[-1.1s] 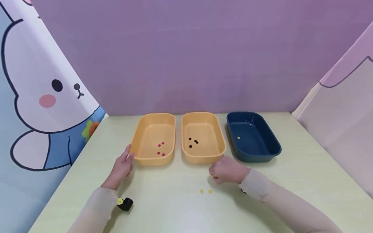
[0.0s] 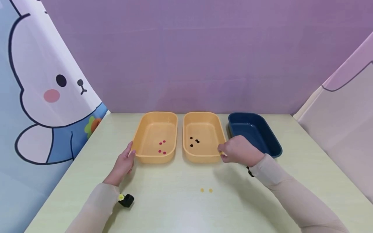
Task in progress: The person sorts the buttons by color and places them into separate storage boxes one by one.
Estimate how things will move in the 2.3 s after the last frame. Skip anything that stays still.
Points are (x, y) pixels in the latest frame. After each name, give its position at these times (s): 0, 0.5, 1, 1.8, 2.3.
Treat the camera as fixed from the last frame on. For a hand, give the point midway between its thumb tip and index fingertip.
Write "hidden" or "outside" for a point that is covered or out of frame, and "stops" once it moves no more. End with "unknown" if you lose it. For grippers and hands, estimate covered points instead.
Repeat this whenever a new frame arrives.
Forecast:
small yellow button: (222, 153) (228, 145) (237, 140) (245, 137) (246, 130)
right hand: (221, 154) (231, 146) (237, 143) (247, 137) (247, 130)

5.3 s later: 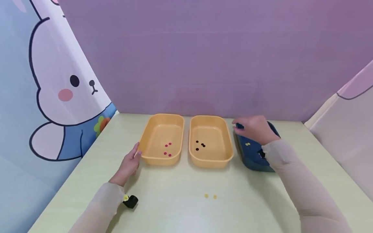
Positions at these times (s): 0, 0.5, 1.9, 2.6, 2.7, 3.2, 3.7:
right hand: (233, 125) (217, 144) (217, 190) (217, 196) stops

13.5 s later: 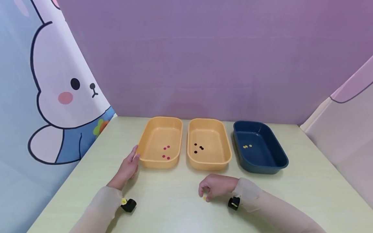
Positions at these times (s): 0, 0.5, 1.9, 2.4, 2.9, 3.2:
small yellow button: (205, 198) (205, 198) (206, 190) (209, 178) (216, 161) (223, 153)
right hand: (204, 200) (205, 200) (207, 191) (206, 179) (214, 161) (222, 153)

